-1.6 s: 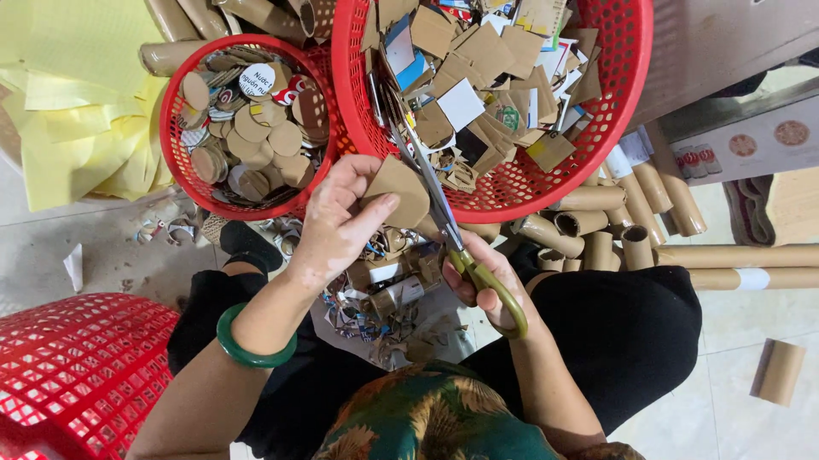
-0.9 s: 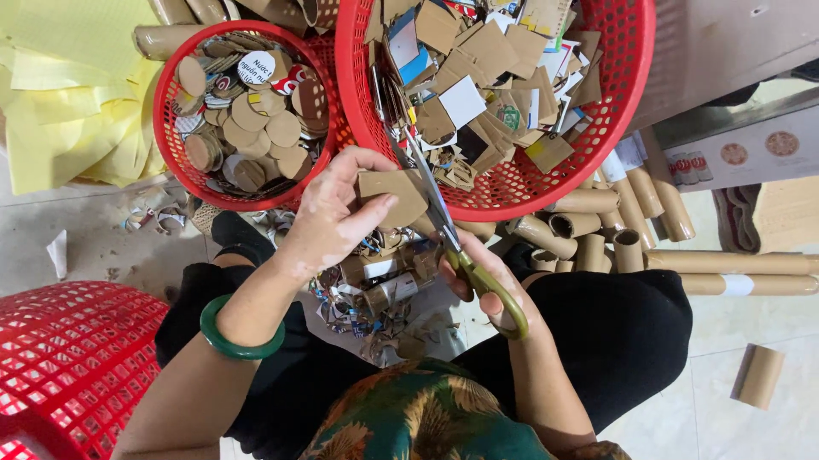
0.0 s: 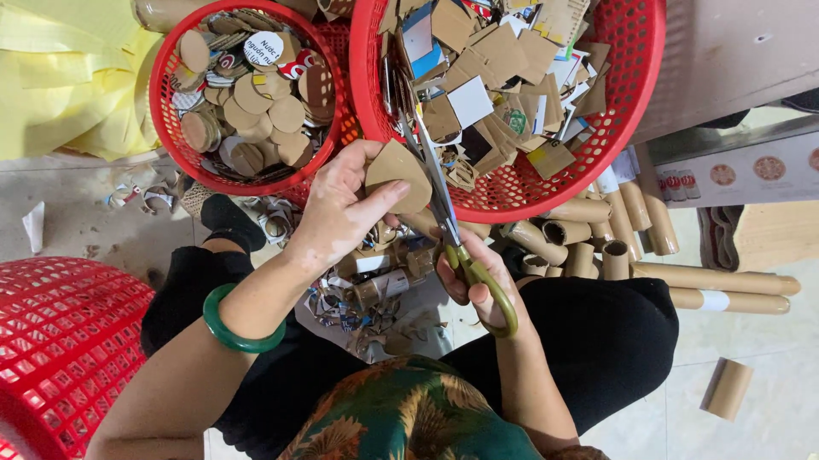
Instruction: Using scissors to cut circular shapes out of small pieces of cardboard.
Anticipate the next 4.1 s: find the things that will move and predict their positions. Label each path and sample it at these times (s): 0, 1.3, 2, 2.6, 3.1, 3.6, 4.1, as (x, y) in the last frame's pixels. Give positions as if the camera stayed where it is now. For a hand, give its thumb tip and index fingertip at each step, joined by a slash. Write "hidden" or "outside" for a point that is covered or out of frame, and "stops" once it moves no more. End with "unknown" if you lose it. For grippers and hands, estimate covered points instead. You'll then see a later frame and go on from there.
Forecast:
olive-handled scissors: (450, 233) (442, 230) (439, 229) (432, 229) (429, 231) (475, 205) (497, 203)
brown cardboard piece: (398, 179) (398, 200) (388, 195) (380, 196) (353, 165) (276, 25) (276, 25)
left hand: (403, 186)/(397, 155) (401, 208)/(411, 188) (392, 195)/(397, 174) (386, 190)/(385, 177) (357, 157)/(330, 143) (376, 111)/(372, 95) (438, 119)/(435, 80)
right hand: (486, 298)/(435, 231) (492, 301)/(424, 225) (483, 296)/(425, 232) (483, 292)/(418, 236) (460, 281)/(416, 242) (496, 245)/(456, 213) (503, 249)/(472, 217)

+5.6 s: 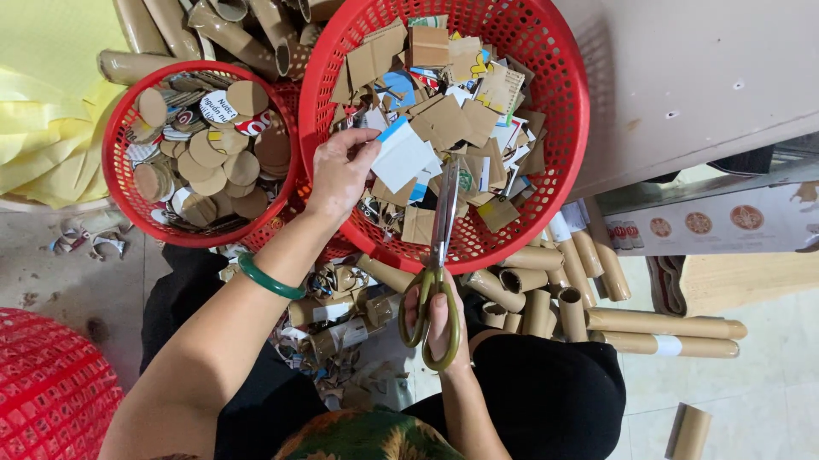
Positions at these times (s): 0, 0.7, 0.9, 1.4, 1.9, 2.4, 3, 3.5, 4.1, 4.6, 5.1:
olive-handled scissors: (438, 253) (442, 259) (437, 260) (428, 266) (430, 269) (417, 271) (420, 267) (417, 271) (408, 273) stops
white cardboard piece with blue stripe: (401, 155) (399, 187) (408, 211) (393, 219) (393, 237) (374, 225) (373, 232) (369, 238) (355, 230) (365, 230) (363, 229)
left hand: (379, 145)/(377, 135) (389, 189)/(385, 173) (410, 218)/(401, 195) (398, 220)/(389, 204) (400, 236)/(392, 217) (378, 219)/(375, 200) (379, 216)/(387, 209) (378, 228)/(383, 220) (373, 227)/(368, 217) (382, 232)/(383, 213) (382, 230)/(384, 216)
right hand: (439, 294)/(423, 263) (449, 321)/(436, 254) (440, 328)/(434, 254) (439, 334)/(418, 261) (456, 348)/(414, 261) (439, 342)/(403, 270) (446, 341)/(407, 279) (449, 343)/(403, 272) (445, 337)/(392, 276) (441, 353)/(392, 261) (437, 345)/(396, 268)

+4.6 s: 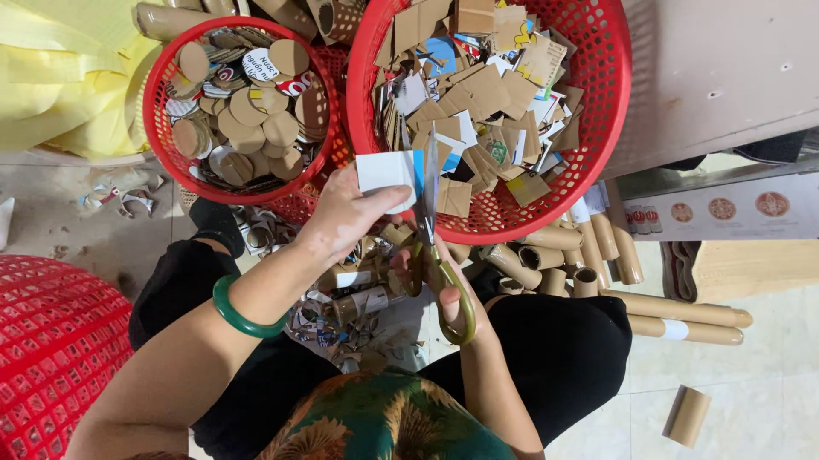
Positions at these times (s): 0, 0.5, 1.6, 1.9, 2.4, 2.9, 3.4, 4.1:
white cardboard piece with blue stripe: (390, 180) (390, 178) (392, 183) (385, 180) (374, 190) (387, 190) (384, 198) (384, 209)
left hand: (402, 190)/(404, 172) (403, 188)/(405, 175) (400, 195)/(402, 180) (387, 188)/(394, 176) (379, 195)/(391, 185) (398, 196)/(403, 182) (391, 203)/(396, 186) (390, 219)/(394, 208)
right hand: (460, 301)/(411, 220) (455, 296)/(413, 228) (478, 290)/(411, 228) (471, 297)/(409, 230) (469, 292)/(405, 244) (466, 296)/(405, 225) stops

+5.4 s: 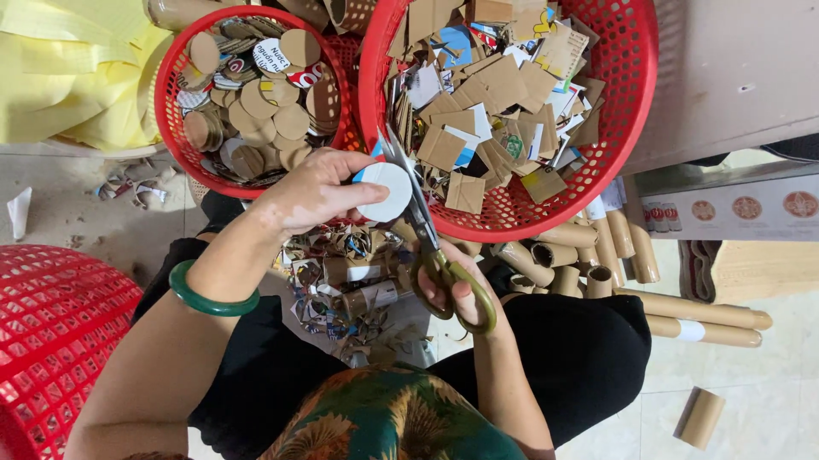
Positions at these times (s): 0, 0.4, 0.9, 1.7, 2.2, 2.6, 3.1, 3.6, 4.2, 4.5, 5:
olive-handled scissors: (427, 235) (455, 223) (475, 212) (478, 214) (482, 213) (480, 214) (463, 218) (454, 220) (445, 224) stops
white cardboard piece with blue stripe: (381, 192) (337, 121) (281, 47) stops
white and blue cardboard piece with printed text: (463, 148) (463, 148) (463, 148) (445, 137) (452, 134) (445, 130) (439, 163) (420, 166) (405, 172) (401, 183) (402, 178)
left hand: (383, 193)/(395, 184) (344, 135)/(348, 129) (410, 154)/(429, 129) (439, 137)/(433, 121) (439, 127)/(434, 112) (438, 139)/(438, 119) (439, 166)/(433, 138) (426, 173)/(420, 148) (409, 178)/(397, 143) (405, 188)/(405, 166) (406, 185)/(408, 163)
right hand: (468, 291)/(412, 250) (503, 272)/(430, 222) (502, 251)/(455, 215) (488, 255)/(460, 218) (490, 255)/(465, 215) (494, 266)/(469, 210) (467, 284)/(463, 211) (478, 284)/(438, 214) (474, 287)/(427, 231) (489, 300)/(430, 210) (472, 294)/(425, 232)

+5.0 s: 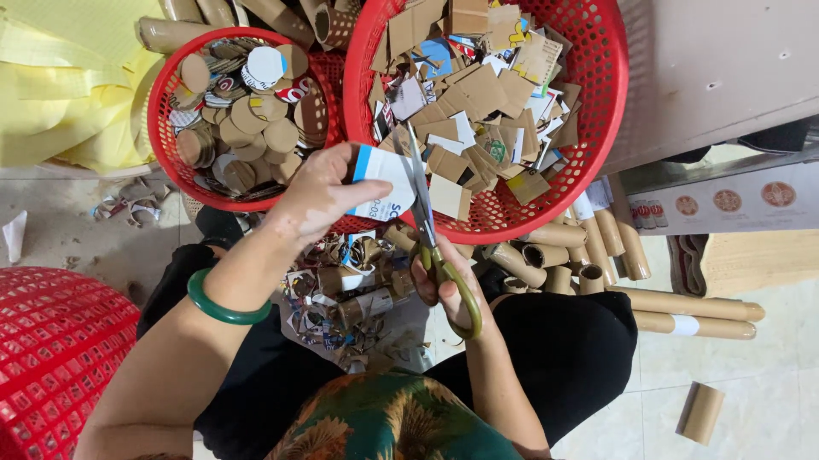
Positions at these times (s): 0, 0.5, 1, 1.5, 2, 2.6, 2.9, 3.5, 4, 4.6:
left hand: (389, 192)/(391, 170) (401, 201)/(398, 191) (398, 193)/(401, 180) (394, 176)/(398, 165) (406, 195)/(413, 185) (399, 218)/(405, 208) (390, 215)/(397, 198) (397, 186)/(398, 179) (398, 188)/(403, 181) (391, 207)/(393, 197)

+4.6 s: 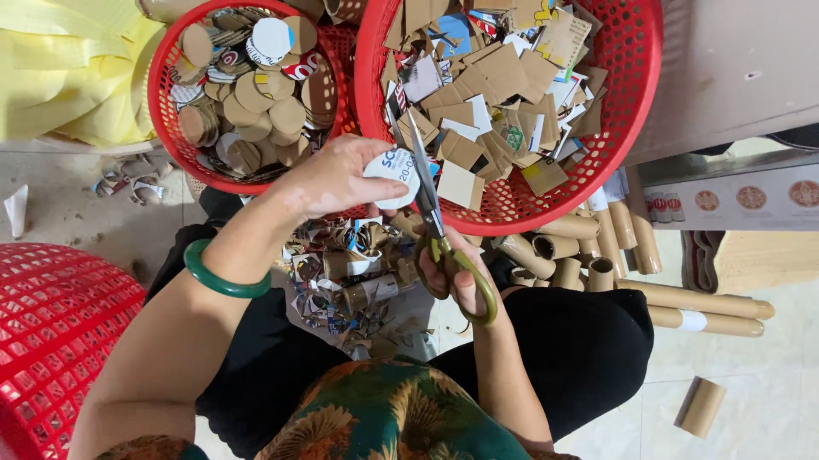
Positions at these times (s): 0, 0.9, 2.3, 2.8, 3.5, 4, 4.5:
olive-handled scissors: (433, 221) (432, 221) (448, 216) (478, 215) (487, 211) (490, 210) (497, 210)
white and blue cardboard piece with printed text: (392, 179) (394, 182) (297, 65) stops
brown cardboard square: hidden hidden hidden hidden (460, 190) (463, 192) (468, 126)
left hand: (402, 190)/(404, 180) (399, 189)/(408, 178) (400, 120)/(400, 101) (400, 171)/(407, 146) (450, 191)/(460, 184) (458, 210)/(456, 182) (456, 128)/(461, 118)
right hand: (471, 281)/(416, 232) (479, 286)/(411, 222) (490, 277)/(429, 227) (501, 269)/(456, 222) (502, 259)/(470, 216) (499, 259)/(463, 232) (507, 262)/(478, 205)

